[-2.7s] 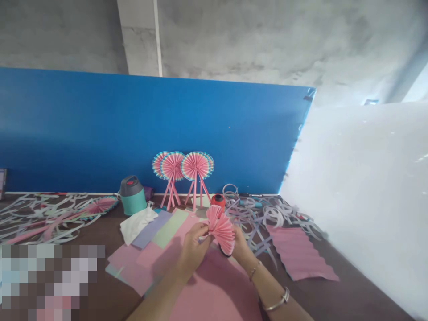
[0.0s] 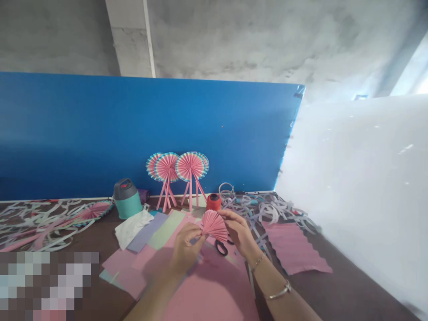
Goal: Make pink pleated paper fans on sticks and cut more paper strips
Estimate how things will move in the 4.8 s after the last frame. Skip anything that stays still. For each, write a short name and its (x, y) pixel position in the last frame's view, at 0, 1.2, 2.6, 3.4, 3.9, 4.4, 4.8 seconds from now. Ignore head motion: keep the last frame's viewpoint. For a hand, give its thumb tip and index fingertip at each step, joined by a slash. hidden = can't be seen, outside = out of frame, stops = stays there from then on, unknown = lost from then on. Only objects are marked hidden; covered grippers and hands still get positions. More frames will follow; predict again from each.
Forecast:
pink pleated paper fan with striped rim: (214, 226) (206, 221) (205, 229) (203, 230) (201, 226) (200, 227) (199, 230)
left hand: (206, 233)/(207, 240) (203, 231)/(206, 234) (198, 231)/(196, 238) (196, 231)/(192, 237) (197, 222)/(199, 228) (201, 227)/(204, 227) (201, 230)/(205, 226)
right hand: (225, 222)/(220, 214) (208, 234)/(207, 232) (217, 230)/(217, 229) (215, 233)/(209, 232) (216, 229)/(212, 232) (216, 230)/(212, 233) (216, 233)/(212, 230)

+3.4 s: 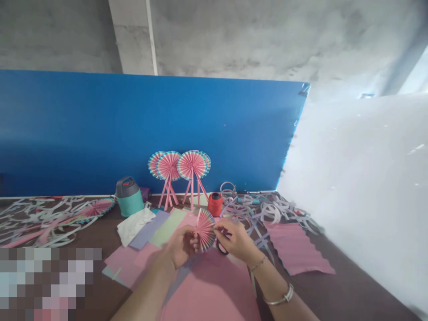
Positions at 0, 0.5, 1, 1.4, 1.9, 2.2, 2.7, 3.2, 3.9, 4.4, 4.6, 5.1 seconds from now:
left hand: (197, 230)/(193, 236) (198, 221)/(201, 227) (202, 226)/(205, 226) (202, 229)/(206, 225) (204, 231)/(206, 225) (202, 224)/(203, 229) (198, 224)/(200, 225) (203, 233)/(208, 232) (202, 233)/(208, 232) (199, 235)/(203, 235) (197, 232)/(199, 235) (194, 229)/(196, 229)

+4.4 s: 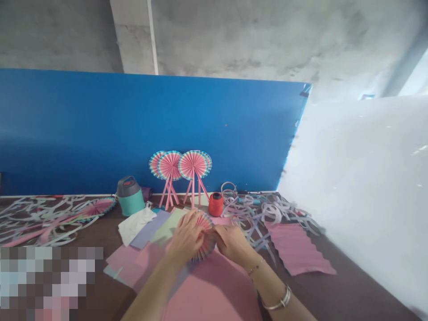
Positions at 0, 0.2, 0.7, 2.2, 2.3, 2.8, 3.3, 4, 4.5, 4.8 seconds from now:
pink pleated paper fan with striped rim: (204, 235) (203, 235) (203, 230) (206, 230) (206, 229) (208, 229) (214, 222) (215, 228) stops
left hand: (200, 235)/(204, 235) (198, 232)/(200, 235) (195, 228)/(197, 229) (206, 229)/(202, 232) (206, 229)/(202, 231) (197, 220)/(199, 224) (213, 235)/(210, 231) (205, 232)/(208, 231) (210, 238)/(214, 235) (207, 243)/(214, 235)
right hand: (215, 232)/(214, 239) (217, 230)/(216, 234) (220, 226)/(217, 230) (222, 221)/(222, 218) (222, 221)/(219, 217) (218, 224)/(215, 225) (223, 218)/(221, 222) (225, 221)/(223, 219) (222, 223)/(220, 221) (222, 222)/(220, 221)

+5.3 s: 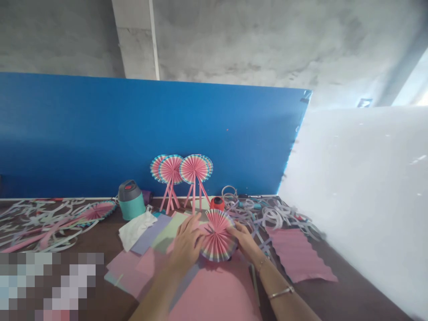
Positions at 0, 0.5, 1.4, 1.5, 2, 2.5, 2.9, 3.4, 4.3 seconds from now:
right hand: (227, 227)/(225, 225) (226, 228)/(223, 226) (226, 226)/(223, 223) (226, 226)/(223, 224) (225, 227)/(221, 225) (225, 228)/(222, 226) (226, 227)/(223, 226) (226, 227)/(223, 227) (220, 235)/(217, 231)

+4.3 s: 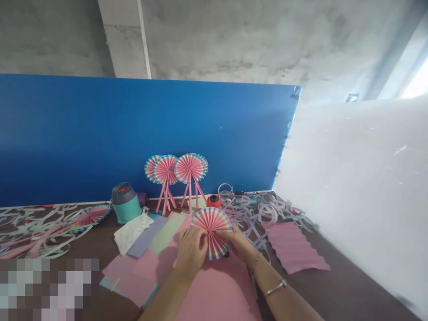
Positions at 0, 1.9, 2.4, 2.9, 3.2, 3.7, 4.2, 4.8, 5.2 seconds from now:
left hand: (203, 237)/(207, 237) (202, 229)/(202, 225) (198, 229)/(203, 228) (200, 232)/(193, 213) (192, 235)/(204, 230) (200, 235)/(205, 233) (200, 237)/(204, 234) (202, 235)/(204, 229) (196, 232)/(200, 231)
right hand: (216, 232)/(214, 229) (219, 227)/(215, 223) (216, 232)/(216, 225) (216, 229)/(218, 214) (210, 237)/(211, 222) (213, 238)/(210, 226) stops

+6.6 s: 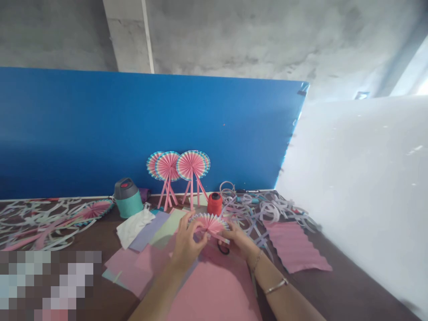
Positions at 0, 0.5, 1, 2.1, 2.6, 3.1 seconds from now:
pink pleated paper fan with striped rim: (208, 226) (208, 224) (206, 222) (192, 222) (177, 215) (162, 209)
black-handled scissors: (223, 246) (223, 246) (223, 246) (223, 246) (223, 246) (216, 237)
left hand: (202, 231)/(203, 229) (201, 229)/(202, 222) (201, 224)/(198, 220) (182, 220)/(178, 213) unknown
right hand: (216, 235)/(215, 226) (218, 233)/(217, 222) (218, 230)/(219, 210) (227, 216)/(224, 223) (224, 220)/(222, 227) (215, 232)/(211, 236)

